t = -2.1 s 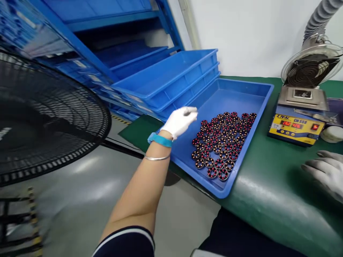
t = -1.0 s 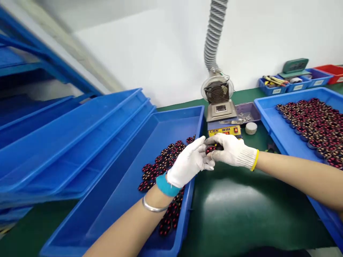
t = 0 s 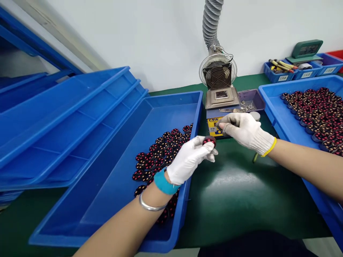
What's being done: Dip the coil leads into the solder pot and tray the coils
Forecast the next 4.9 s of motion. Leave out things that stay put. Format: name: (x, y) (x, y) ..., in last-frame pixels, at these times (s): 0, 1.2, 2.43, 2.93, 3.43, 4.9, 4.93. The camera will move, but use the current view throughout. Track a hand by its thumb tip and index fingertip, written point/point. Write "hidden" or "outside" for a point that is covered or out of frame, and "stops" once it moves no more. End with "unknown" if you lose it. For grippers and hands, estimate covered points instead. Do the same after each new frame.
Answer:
round wire-wound coil: (209, 142) (207, 138) (213, 135) (213, 135) (212, 134) (228, 75) (228, 75)
left hand: (216, 145)/(212, 143) (212, 143)/(206, 140) (206, 147)/(197, 154) (183, 138)/(191, 149) (210, 146)/(210, 138) (230, 166)/(228, 165) (230, 166)/(228, 165)
right hand: (218, 130)/(216, 130) (215, 143)/(209, 132) (215, 137)/(218, 134) (215, 136)/(218, 137) (214, 132)/(216, 137) (224, 80)/(229, 81) (224, 78)/(229, 79)

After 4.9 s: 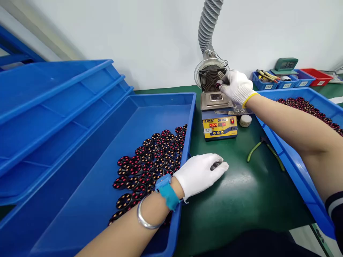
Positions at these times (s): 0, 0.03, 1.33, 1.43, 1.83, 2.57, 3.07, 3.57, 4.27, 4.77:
round wire-wound coil: (224, 80) (224, 79) (198, 121) (196, 129) (205, 116) (211, 86) (226, 80) (223, 87) (220, 91) (220, 92)
left hand: (228, 165)/(224, 165) (227, 165)/(224, 165) (209, 138)/(206, 135) (207, 136)/(204, 138) (209, 138)/(206, 136) (212, 141)/(211, 138) (212, 141)/(212, 140) (214, 142)/(215, 142) stops
right hand: (221, 83)/(224, 85) (220, 82)/(224, 83) (199, 121)/(201, 118) (199, 128)/(196, 119) (207, 115)/(202, 109) (221, 93)/(214, 88) (227, 81)/(225, 76) (222, 87)/(223, 88) (219, 90)/(222, 90) (219, 89)/(221, 89)

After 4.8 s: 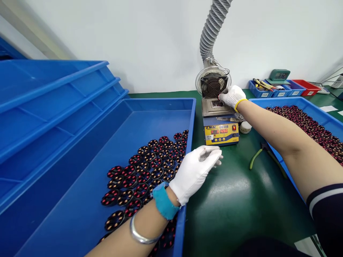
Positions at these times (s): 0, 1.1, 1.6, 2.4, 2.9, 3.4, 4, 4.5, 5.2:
round wire-wound coil: (221, 99) (322, 157) hidden hidden hidden hidden hidden hidden hidden
round wire-wound coil: hidden hidden hidden (185, 144) (218, 146) (215, 150) (217, 149) (219, 151) (221, 154)
right hand: (220, 96)/(222, 96) (327, 167)/(321, 161) (264, 149)/(254, 143) (219, 162)/(210, 147) (221, 155)/(213, 139) (221, 156)/(213, 141) (225, 152)/(220, 138) (222, 156)/(218, 149) (224, 156)/(217, 150)

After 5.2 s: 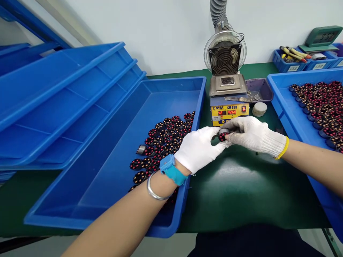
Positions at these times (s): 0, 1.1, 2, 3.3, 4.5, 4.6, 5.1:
round wire-wound coil: (224, 136) (223, 122) (224, 122) (224, 122) (230, 70) (230, 66) (209, 111)
left hand: (229, 142)/(222, 132) (230, 141)/(232, 130) (233, 138)/(224, 133) (221, 128)/(220, 135) (235, 146)/(227, 156) (235, 144)/(230, 151) (219, 122)/(216, 119)
right hand: (227, 137)/(221, 132) (226, 120)/(224, 122) (227, 118)/(226, 124) (225, 127)/(222, 118) (231, 77)/(230, 67) (230, 75)/(229, 64) (208, 113)/(207, 101)

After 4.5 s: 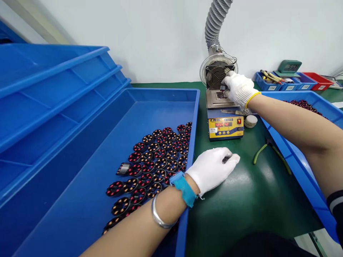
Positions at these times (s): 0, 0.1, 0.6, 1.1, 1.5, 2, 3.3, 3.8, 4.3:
round wire-wound coil: (225, 87) (225, 84) (211, 124) (221, 109) (227, 90) (227, 90) (312, 138) hidden hidden
round wire-wound coil: (124, 169) (124, 169) (124, 169) (124, 169) (124, 169) (124, 169) hidden hidden (143, 140)
left hand: (238, 157)/(229, 168) (237, 155)/(233, 162) (223, 134)/(217, 131) (223, 133)/(221, 133) (226, 135)/(224, 138) (227, 135)/(225, 139) unknown
right hand: (226, 93)/(224, 85) (225, 91)/(224, 82) (211, 126)/(207, 114) (219, 110)/(217, 106) (227, 92)/(228, 89) (225, 92)/(228, 91) (311, 142)/(294, 135) unknown

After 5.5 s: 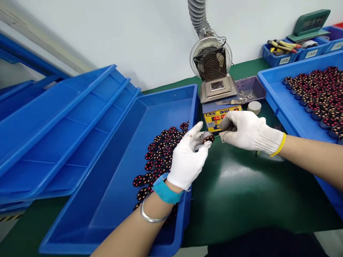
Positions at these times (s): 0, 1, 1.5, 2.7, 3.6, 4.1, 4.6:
round wire-wound coil: (208, 138) (215, 137) (213, 135) (212, 69) (209, 70) (190, 131) (202, 115)
left hand: (211, 143)/(202, 123) (208, 142)/(205, 155) (199, 137)/(202, 148) (232, 158)/(226, 169) (232, 158)/(228, 166) (208, 137)/(206, 130) (210, 137)/(211, 136)
right hand: (220, 138)/(220, 131) (215, 139)/(217, 135) (214, 135)/(218, 135) (218, 70)/(221, 65) (215, 73)/(217, 66) (198, 126)/(196, 112) (207, 112)/(207, 111)

